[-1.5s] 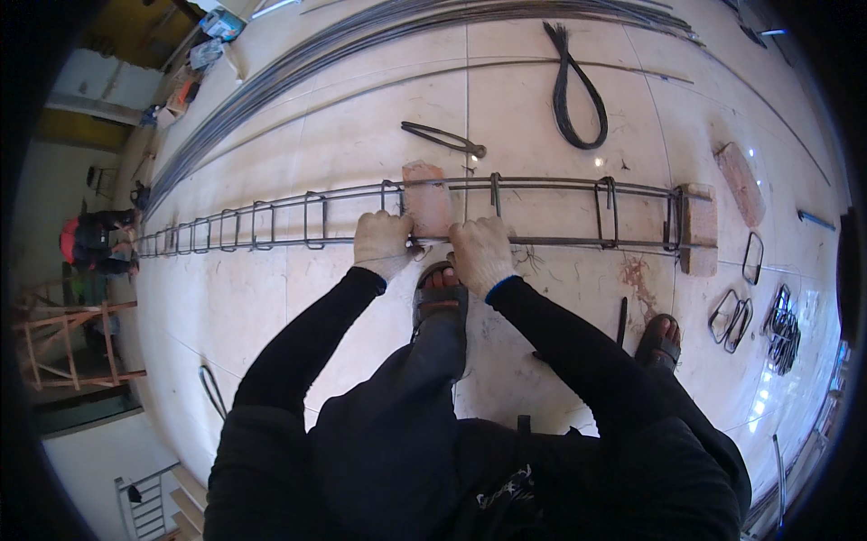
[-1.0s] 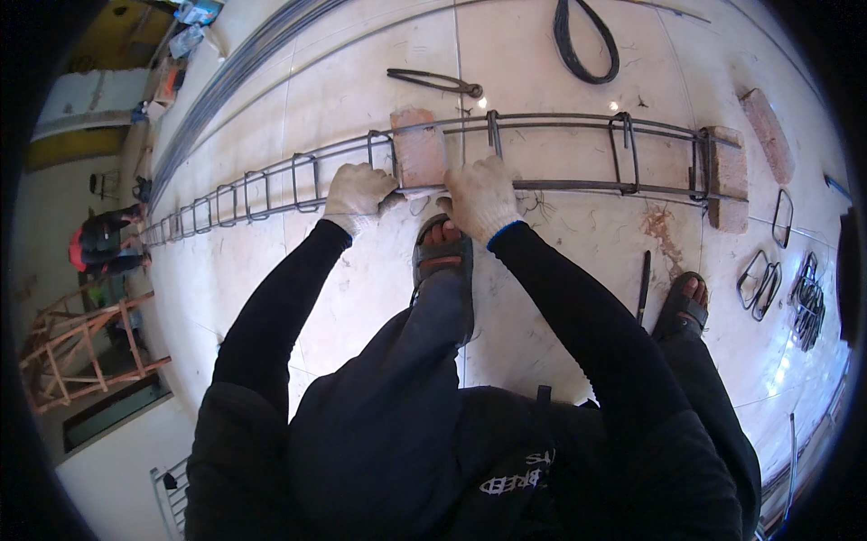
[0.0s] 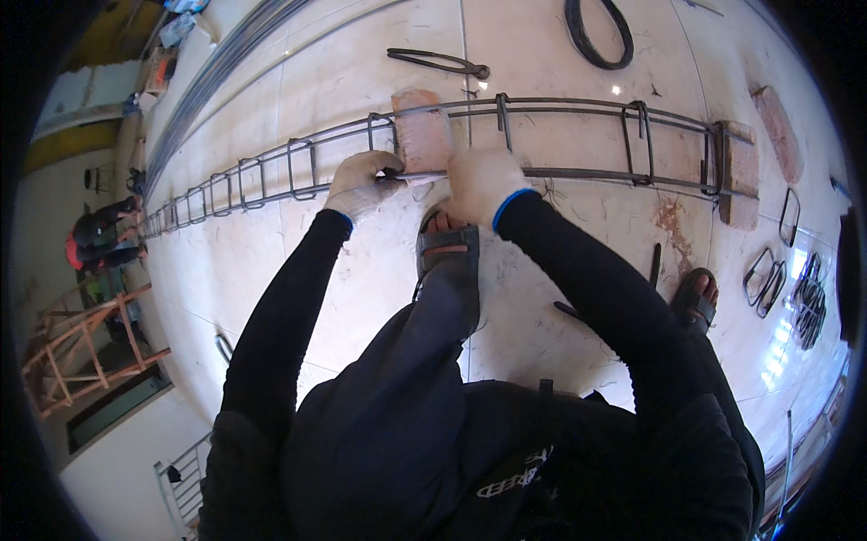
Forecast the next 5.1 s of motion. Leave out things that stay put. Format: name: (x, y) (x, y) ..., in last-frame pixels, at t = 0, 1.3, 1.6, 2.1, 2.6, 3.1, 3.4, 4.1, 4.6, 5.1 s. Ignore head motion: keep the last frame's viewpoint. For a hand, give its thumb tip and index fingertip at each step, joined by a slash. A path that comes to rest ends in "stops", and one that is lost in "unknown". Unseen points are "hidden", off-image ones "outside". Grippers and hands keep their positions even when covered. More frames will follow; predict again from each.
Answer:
red clay brick: (423, 133) (423, 133) (423, 133) (423, 133) (423, 133) (423, 133) (398, 158) (422, 150) (439, 61) (439, 61)
left hand: (400, 180)/(399, 169) (382, 116)/(379, 105) (380, 116)/(380, 107) (410, 184)/(399, 161) (407, 177)/(397, 165) (461, 215)/(410, 205) (477, 188)/(413, 186) (472, 193)/(427, 184) (434, 211)/(390, 177) (415, 181)/(394, 175)
right hand: (454, 202)/(467, 186) (407, 111)/(414, 108) (401, 123)/(402, 116) (463, 200)/(463, 172) (460, 200)/(475, 172) (420, 139)/(439, 110) (419, 125)/(440, 100) (477, 168)/(463, 117) (469, 194)/(475, 164) (463, 181)/(476, 172)

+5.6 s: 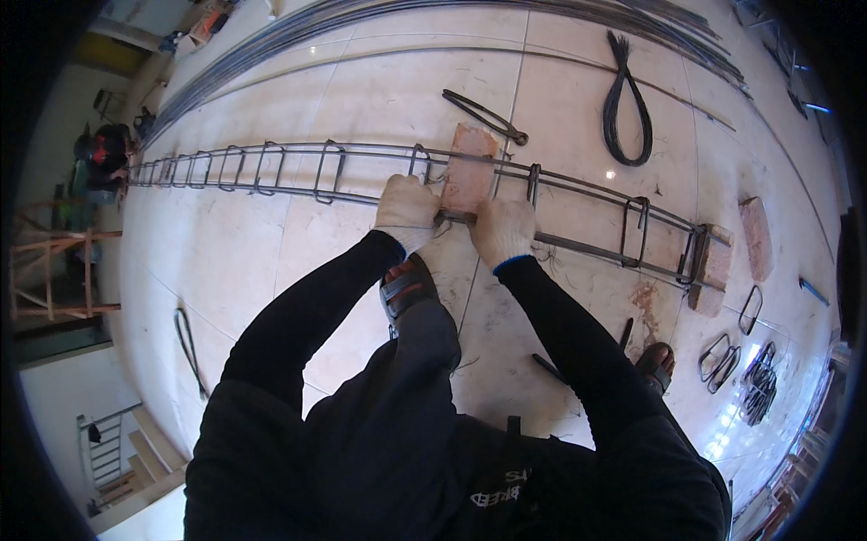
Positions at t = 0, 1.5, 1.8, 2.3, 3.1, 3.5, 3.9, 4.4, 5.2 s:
long rebar cage with stirrups: (417, 174) (472, 188) (483, 193) (485, 190) (459, 205) (470, 204) (446, 207) (366, 189) (364, 188)
red clay brick: (710, 270) (710, 270) (710, 270) (703, 255) (708, 243) (705, 246) (693, 161) (701, 189) (701, 189)
left hand: (434, 218)/(423, 209) (481, 188)/(478, 154) (508, 232)/(519, 181) (557, 255)/(551, 236) (545, 272)/(530, 263) (553, 273)/(539, 264) (539, 281)/(535, 269) (463, 241)/(451, 210) (454, 240)/(444, 234)
right hand: (472, 221)/(486, 223) (506, 278)/(503, 270) (694, 308)/(716, 283) (680, 284)/(717, 287) (750, 299)/(757, 291) (738, 235)/(724, 241) (679, 192)/(692, 169) (640, 237)/(644, 230) (630, 229)/(640, 229)

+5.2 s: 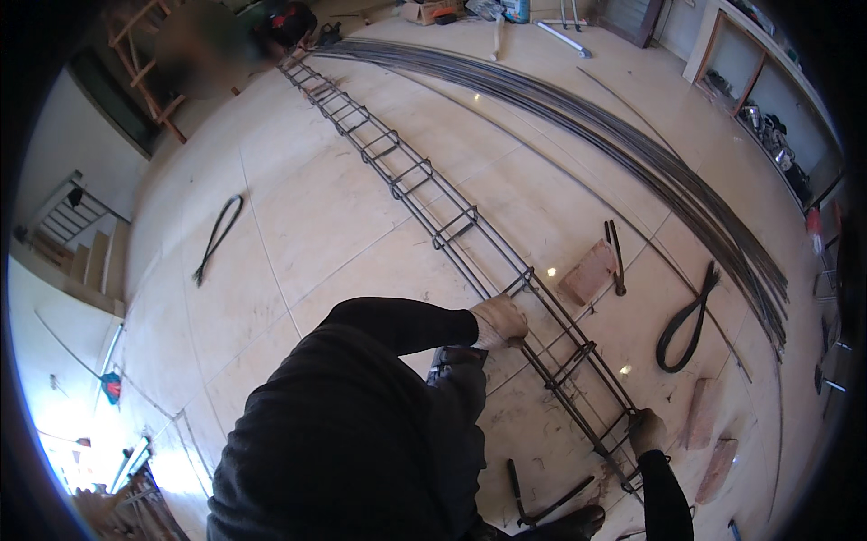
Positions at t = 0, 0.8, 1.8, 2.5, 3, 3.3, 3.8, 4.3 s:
long rebar cage with stirrups: (474, 257) (466, 260) (473, 253) (469, 252) (471, 257) (478, 260) (466, 261) (384, 190)
left hand: (515, 345)/(510, 335) (466, 250)/(457, 233) (457, 245)/(434, 233) (453, 242)/(436, 235) (448, 238)/(432, 233) (443, 239)/(430, 236) (448, 238)/(432, 247) (451, 244)/(424, 234)
right hand: (631, 415)/(638, 419) (631, 415)/(639, 416) (603, 436)/(598, 443) (536, 508)/(533, 497) (521, 495)/(520, 480) (568, 395)/(595, 359) (571, 403)/(587, 378) (589, 429)/(614, 388)

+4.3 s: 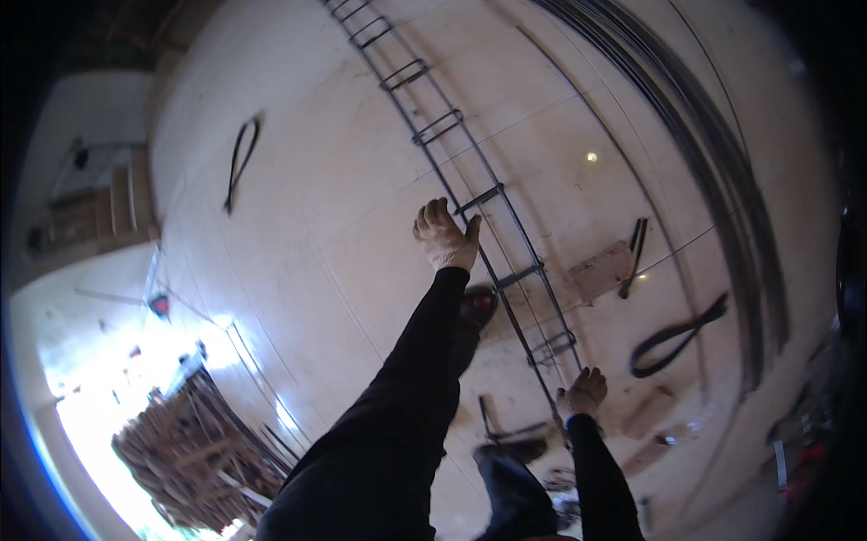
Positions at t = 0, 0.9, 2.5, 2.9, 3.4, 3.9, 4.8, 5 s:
long rebar cage with stirrups: (477, 203) (477, 203) (477, 203) (477, 203) (477, 203) (477, 203) outside outside
left hand: (474, 216)/(448, 202) (174, 202)/(193, 197) (144, 50)/(149, 57) (168, 41)/(172, 44) outside outside outside outside
right hand: (556, 392)/(588, 366) (658, 348)/(661, 341) outside outside (213, 5)/(233, 5) outside outside outside

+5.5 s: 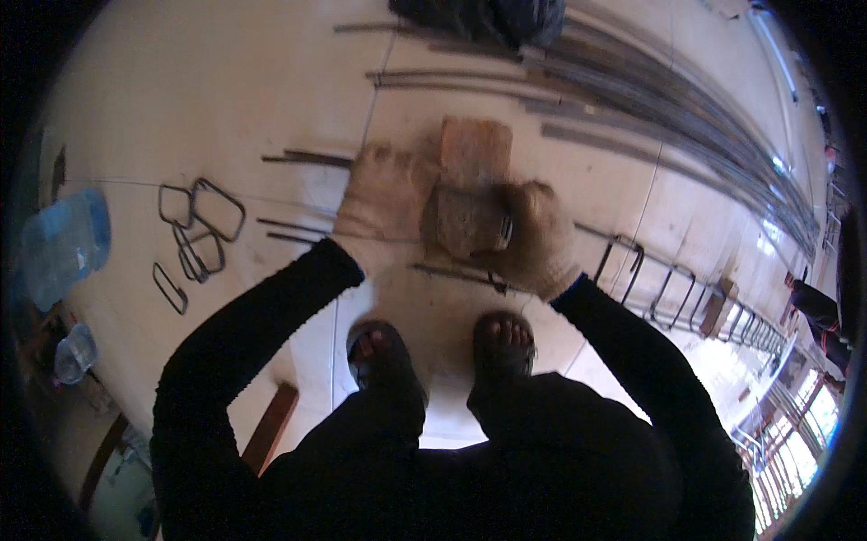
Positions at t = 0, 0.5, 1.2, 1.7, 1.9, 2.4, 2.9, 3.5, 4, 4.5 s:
long rebar cage with stirrups: (637, 275) (624, 287) (629, 288) (629, 285) (628, 286) (621, 282) (610, 296) (613, 287) (615, 272) (624, 277)
brick with gray mortar patches: (473, 187) (470, 186) (442, 204) (435, 212) (438, 210) (419, 218) (425, 240) stops
left hand: (430, 197)/(423, 163) (433, 182)/(424, 165) (401, 247)/(390, 213) (377, 244)/(377, 230) (374, 243)/(373, 228) (375, 241)/(375, 226) (401, 310)/(383, 271) (448, 286)/(412, 249) (453, 251)/(396, 226) (452, 268)/(398, 236)
right hand: (479, 249)/(499, 189) (491, 189)/(501, 111) (464, 194)/(481, 142) (431, 183)/(468, 143) (435, 175)/(457, 133) (403, 210)/(416, 132) (430, 317)/(424, 272) (449, 283)/(457, 263) (443, 273)/(470, 258) (461, 262)/(472, 247)

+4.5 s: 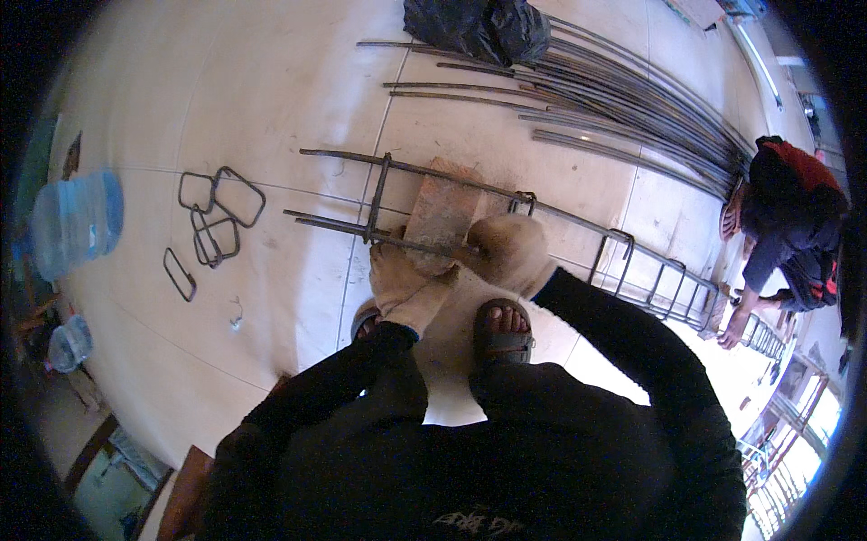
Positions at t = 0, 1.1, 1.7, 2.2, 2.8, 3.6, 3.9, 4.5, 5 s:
long rebar cage with stirrups: (612, 261) (613, 255) (606, 249) (609, 253) (602, 265) (603, 274) (602, 271) (597, 258) (604, 245)
left hand: (455, 263)/(405, 234) (385, 226)/(401, 237) (395, 233)/(401, 231) (453, 269)/(399, 238) (451, 268)/(410, 241) (447, 274)/(411, 238) (442, 275)/(396, 242) (439, 268)/(398, 232) (388, 236)/(358, 212)
right hand: (463, 255)/(474, 243) (439, 169)/(454, 164) (431, 168)/(452, 168) (464, 183)/(465, 157) (489, 179)/(482, 171) (492, 191)/(475, 172) (484, 188)/(448, 155) (490, 182)/(445, 146) (446, 229)/(454, 198)

